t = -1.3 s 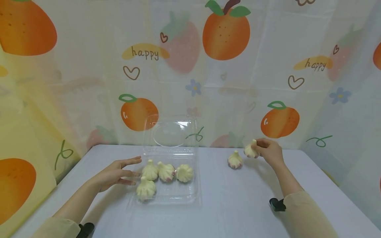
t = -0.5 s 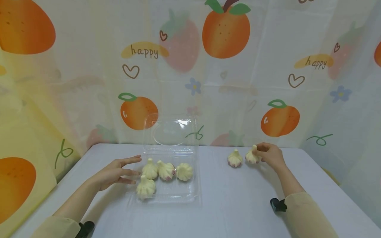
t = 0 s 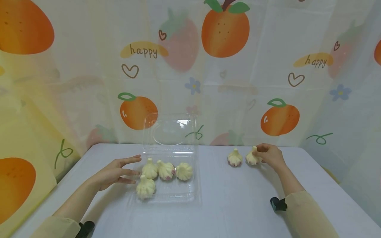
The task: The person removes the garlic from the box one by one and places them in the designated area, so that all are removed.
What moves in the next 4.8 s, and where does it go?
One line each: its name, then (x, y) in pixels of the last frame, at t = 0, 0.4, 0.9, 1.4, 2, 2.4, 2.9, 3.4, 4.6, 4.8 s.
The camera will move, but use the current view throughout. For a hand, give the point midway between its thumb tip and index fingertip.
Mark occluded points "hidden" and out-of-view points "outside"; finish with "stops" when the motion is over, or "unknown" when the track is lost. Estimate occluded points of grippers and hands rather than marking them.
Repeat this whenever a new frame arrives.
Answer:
right hand: (249, 150) (249, 151) (249, 151) (248, 151) (247, 150) (248, 146) (243, 141) (227, 137) (155, 155) (147, 159)

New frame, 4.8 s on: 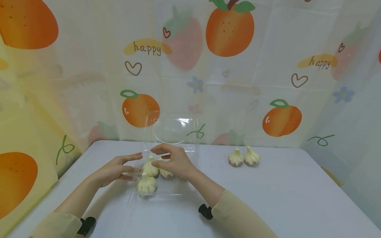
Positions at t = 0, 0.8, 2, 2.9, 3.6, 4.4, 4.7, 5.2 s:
white garlic bulb: (147, 185) (147, 185) (146, 185) (146, 184) (145, 180) (155, 171) (165, 164) (179, 150)
right hand: (148, 157) (138, 171) (143, 181) (142, 178) (142, 174) (152, 165) (161, 158) (176, 145)

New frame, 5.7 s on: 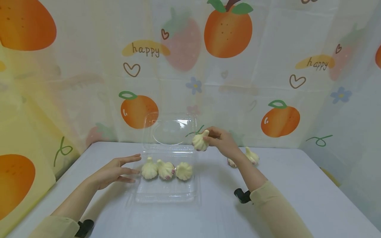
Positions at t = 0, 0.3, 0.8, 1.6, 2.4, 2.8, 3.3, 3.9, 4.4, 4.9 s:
white garlic bulb: (201, 141) (212, 140) (233, 138) (258, 139) (268, 150) (268, 154) (268, 157) stops
right hand: (198, 136) (210, 135) (230, 133) (258, 132) (267, 143) (267, 148) (268, 151) (269, 152) (268, 152) (269, 146)

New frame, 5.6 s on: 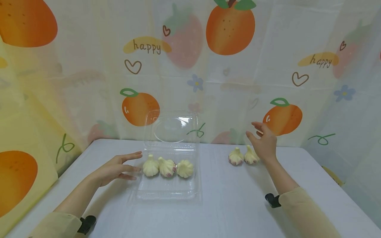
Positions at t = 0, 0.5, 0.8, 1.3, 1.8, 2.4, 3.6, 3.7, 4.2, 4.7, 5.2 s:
white garlic bulb: (185, 169) (185, 169) (185, 169) (185, 169) (185, 169) (185, 169) (182, 169) (182, 169) (181, 167) (182, 165) (185, 160)
right hand: (246, 128) (217, 133) (200, 140) (183, 149) (174, 157) (172, 161) (177, 167) (177, 167) (178, 165) (178, 163) (180, 160)

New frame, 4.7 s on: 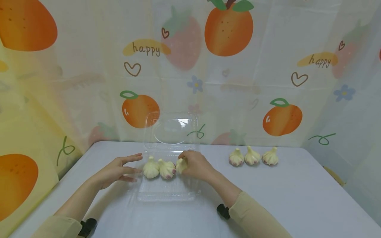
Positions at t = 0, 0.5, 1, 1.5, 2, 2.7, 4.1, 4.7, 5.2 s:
white garlic bulb: (182, 166) (185, 161) (191, 154) (197, 152) (207, 149) (227, 151) (242, 170) (242, 173) (243, 175)
right hand: (178, 165) (181, 161) (185, 155) (191, 151) (201, 150) (220, 151) (235, 170) (237, 173) (237, 175)

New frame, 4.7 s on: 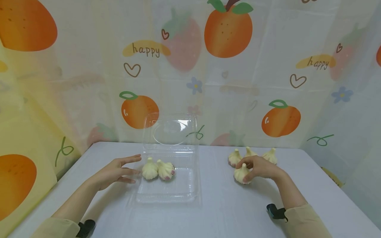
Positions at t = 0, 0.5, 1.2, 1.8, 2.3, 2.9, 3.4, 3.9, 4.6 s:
right hand: (236, 174) (236, 176) (236, 175) (236, 172) (232, 165) (219, 155) (195, 156) (176, 159) (162, 161)

